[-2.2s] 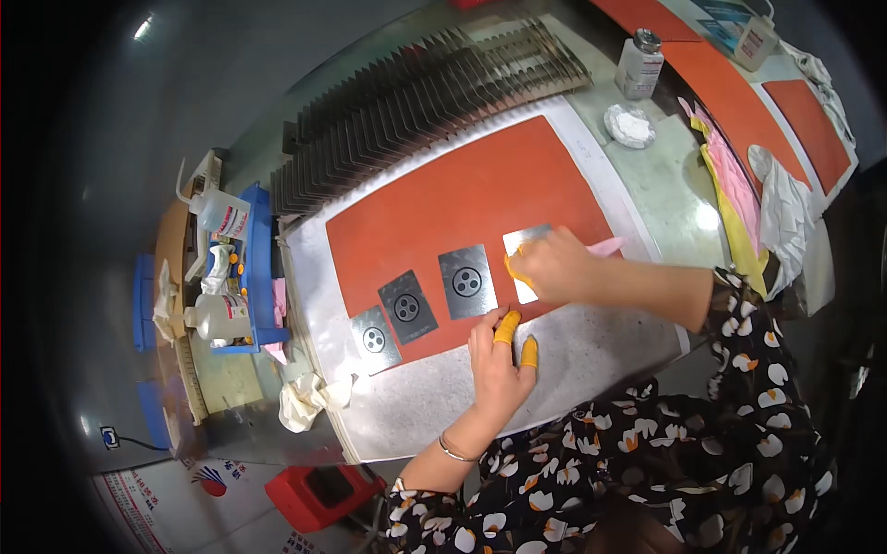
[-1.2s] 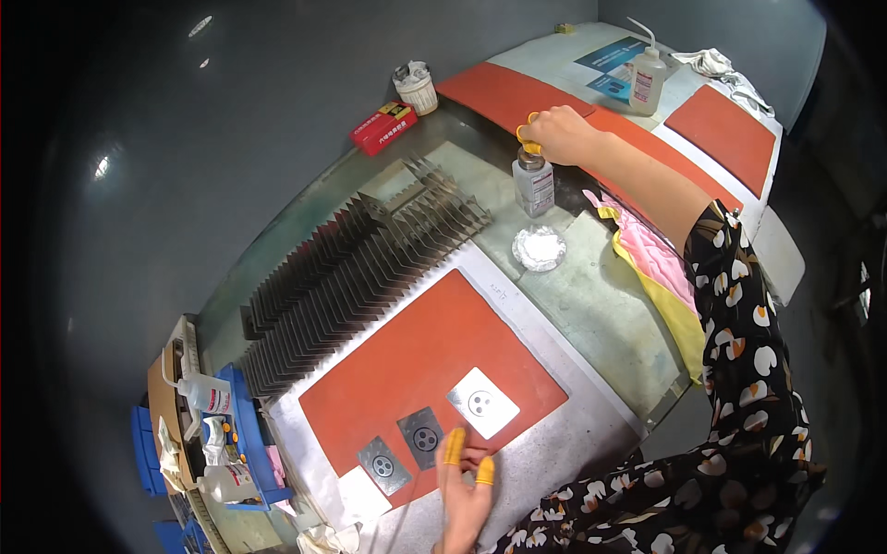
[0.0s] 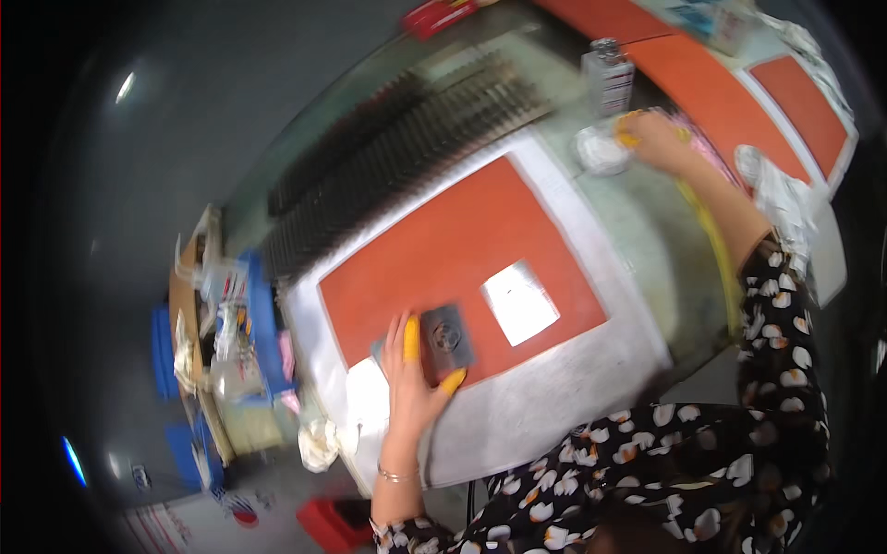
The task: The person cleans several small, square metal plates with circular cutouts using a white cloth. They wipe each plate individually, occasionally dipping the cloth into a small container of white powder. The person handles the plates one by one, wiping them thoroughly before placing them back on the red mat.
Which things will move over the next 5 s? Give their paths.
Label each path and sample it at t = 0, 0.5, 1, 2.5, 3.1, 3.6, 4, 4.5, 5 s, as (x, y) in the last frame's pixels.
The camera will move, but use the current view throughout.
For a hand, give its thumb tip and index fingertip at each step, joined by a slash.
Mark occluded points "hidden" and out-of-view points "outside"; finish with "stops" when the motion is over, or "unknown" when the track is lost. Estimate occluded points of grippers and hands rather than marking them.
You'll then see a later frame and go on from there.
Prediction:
small pink wiping cloth: (631, 140) (611, 203) (479, 324) (476, 297) (465, 284) (472, 269) (477, 274) (580, 271) (465, 271)
square metal plate with circular cutouts: (445, 339) (453, 323) stops
left hand: (458, 373)/(417, 319) (463, 355)/(430, 303) (371, 396)/(344, 376) (362, 391)/(352, 373) (365, 392)/(358, 380) (364, 397)/(356, 379) (365, 400)/(356, 377) stops
right hand: (625, 141)/(621, 135) (596, 205)/(598, 190) (487, 332)/(487, 327) (481, 303)/(474, 302) (466, 290)/(465, 286) (474, 272)/(477, 263) (474, 281)/(473, 275) (489, 314)/(493, 310) (473, 274)/(475, 272)

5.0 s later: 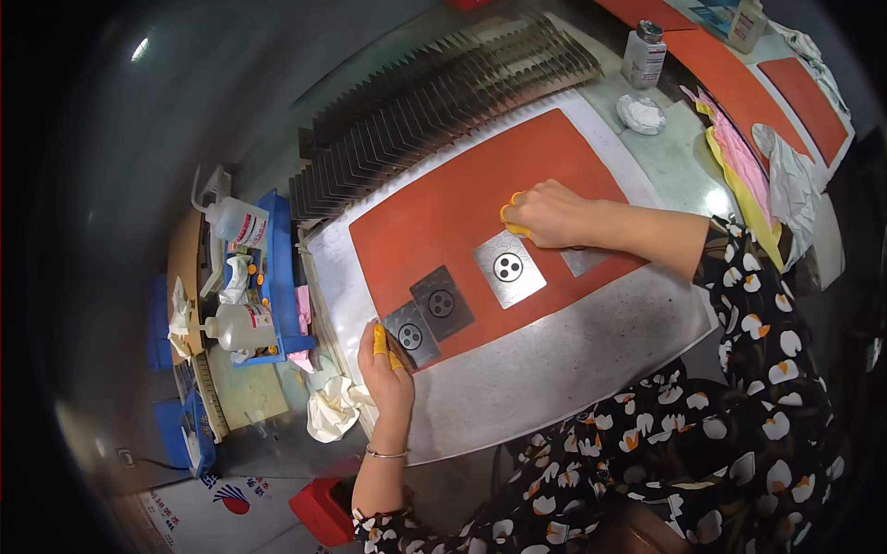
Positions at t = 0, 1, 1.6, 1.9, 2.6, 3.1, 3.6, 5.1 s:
small pink wiping cloth: (513, 222) (597, 245) (596, 270) (618, 230) (684, 49) (634, 31) (659, 111) (502, 289)
square metal plate with circular cutouts: (509, 267) (509, 267) (509, 267) (509, 267) (542, 271) (521, 268) stops
square metal plate with circular cutouts: (441, 302) (441, 302) (441, 302) (441, 302) (441, 302) (448, 309) (444, 317) (458, 296)
left hand: (389, 361)/(382, 332) (391, 361)/(386, 344) (387, 360)/(377, 333) (499, 321)/(448, 261) (556, 297)/(529, 227) (488, 338)/(444, 256) (459, 352)/(425, 275) (413, 349)/(385, 304)
right hand: (521, 225)/(522, 224) (511, 274)/(510, 274) (525, 326)/(522, 319) (616, 226)/(615, 215) (669, 39)/(669, 33) (643, 34)/(638, 27) (663, 115)/(660, 106) (499, 296)/(506, 283)

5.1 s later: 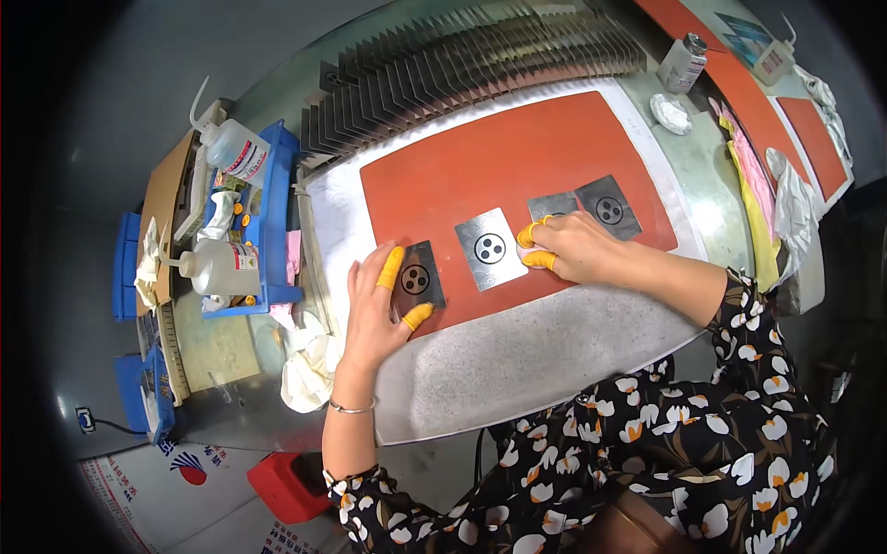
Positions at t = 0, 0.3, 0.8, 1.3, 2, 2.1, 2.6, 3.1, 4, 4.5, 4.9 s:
small pink wiping cloth: (531, 249) (506, 264) (515, 260) (502, 254) (506, 226) (499, 223) (491, 215) (462, 222) (510, 196) (515, 190) (506, 195)
left hand: (423, 306)/(401, 250) (385, 294)/(379, 273) (392, 290)/(385, 272) (387, 293)/(381, 264) (390, 297)/(381, 271) (390, 295)/(383, 271) (387, 295)/(383, 274) (389, 300)/(384, 278) (386, 303)/(383, 296) (386, 302)/(382, 290) (386, 300)/(381, 287)
right hand: (528, 256)/(535, 244) (513, 267)/(517, 263) (523, 267)/(522, 262) (514, 261)/(504, 255) (511, 233)/(502, 226) (501, 226)/(495, 222) (495, 221)/(492, 218) (477, 224)/(476, 224) (511, 204)/(513, 194) (516, 197)/(524, 192) (504, 199)/(512, 194)

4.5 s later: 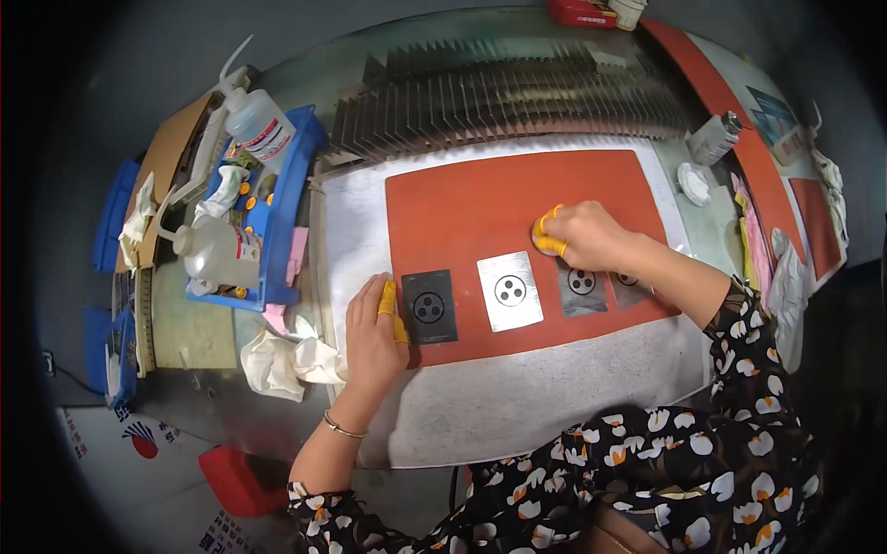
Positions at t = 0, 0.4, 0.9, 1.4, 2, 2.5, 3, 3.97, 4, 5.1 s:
small pink wiping cloth: (543, 235) (533, 239) (499, 264) (625, 259) (536, 313) (559, 298) (560, 345) (729, 114) (723, 109) (699, 195)
left hand: (391, 323)/(390, 310) (391, 320)/(389, 306) (391, 318)/(391, 300) (393, 318)/(392, 292) (394, 316)/(393, 287) (391, 315)/(389, 293) (382, 319)/(381, 288) (371, 322)/(365, 294) (365, 329)/(357, 302) (377, 331)/(367, 299)
right hand: (543, 243)/(550, 239) (531, 243)/(538, 239) (509, 271)/(509, 267) (540, 288)/(535, 286) (539, 320)/(538, 317) (564, 313)/(567, 309) (572, 350)/(568, 348) (733, 120)/(734, 114) (722, 114)/(724, 109) (696, 195)/(698, 190)

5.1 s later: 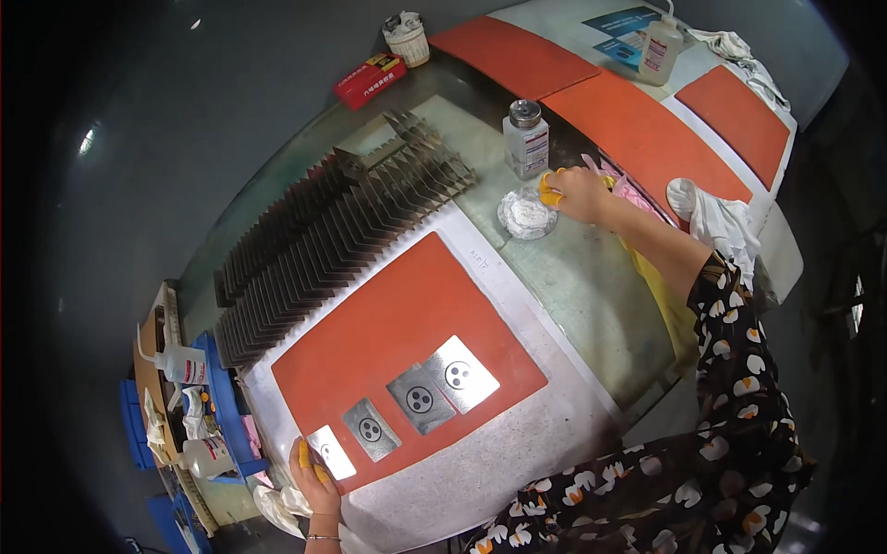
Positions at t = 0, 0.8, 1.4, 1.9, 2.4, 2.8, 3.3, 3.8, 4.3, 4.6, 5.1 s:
small pink wiping cloth: (550, 195) (557, 209) (360, 443) (363, 451) (352, 455) (354, 458) (351, 438) (356, 421) (358, 425) (350, 418) (350, 434)
left hand: (318, 464)/(303, 444) (321, 446)/(310, 431) (332, 454)/(313, 434) (337, 463)/(319, 441) (338, 459)/(321, 438) (336, 461)/(320, 441) (337, 462)/(321, 442) (338, 460)/(321, 438) (336, 460)/(319, 437) (337, 460)/(320, 438) (342, 461)/(325, 441)
right hand: (546, 199)/(548, 189) (554, 207)/(554, 197) (357, 450)/(361, 437) (371, 454)/(366, 450) (360, 459)/(355, 454) (359, 457)/(356, 454) (360, 443)/(354, 439) (363, 425)/(362, 420) (363, 426)/(363, 422) (354, 420)/(356, 417) (358, 438)/(352, 434)

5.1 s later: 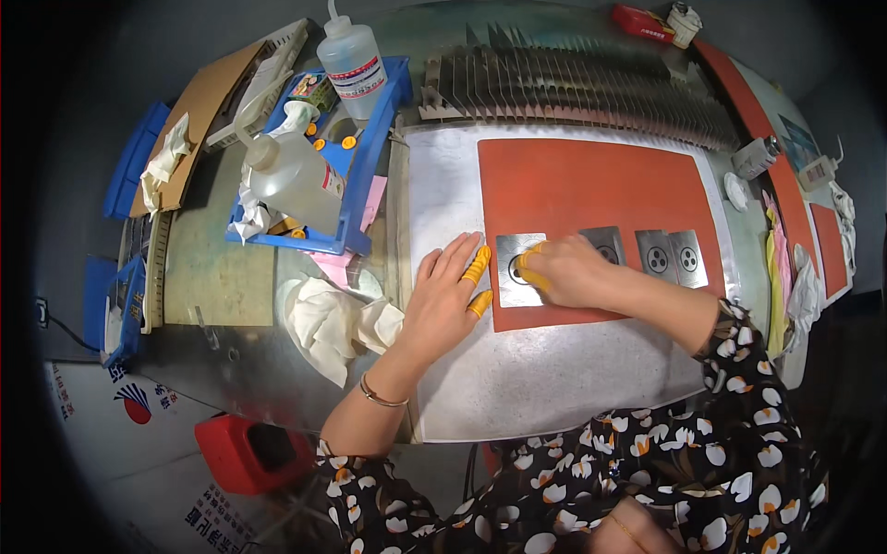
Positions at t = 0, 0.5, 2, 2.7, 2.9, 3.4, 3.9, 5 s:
small pink wiping cloth: (527, 267) (508, 237) (536, 227) (561, 234) (539, 240) (500, 243) (547, 276) (799, 252)
left hand: (483, 297)/(481, 262) (482, 299)/(482, 257) (480, 300)/(482, 263) (479, 300)/(482, 258) (482, 300)/(483, 261) (483, 297)/(483, 256) (482, 297)/(480, 262) (487, 285)/(476, 229)
right hand: (536, 276)/(530, 268) (513, 249)/(511, 242) (544, 235)/(537, 229) (570, 239)/(563, 232) (544, 244)/(539, 237) (510, 250)/(505, 246) (547, 283)/(541, 277) (788, 215)/(787, 217)

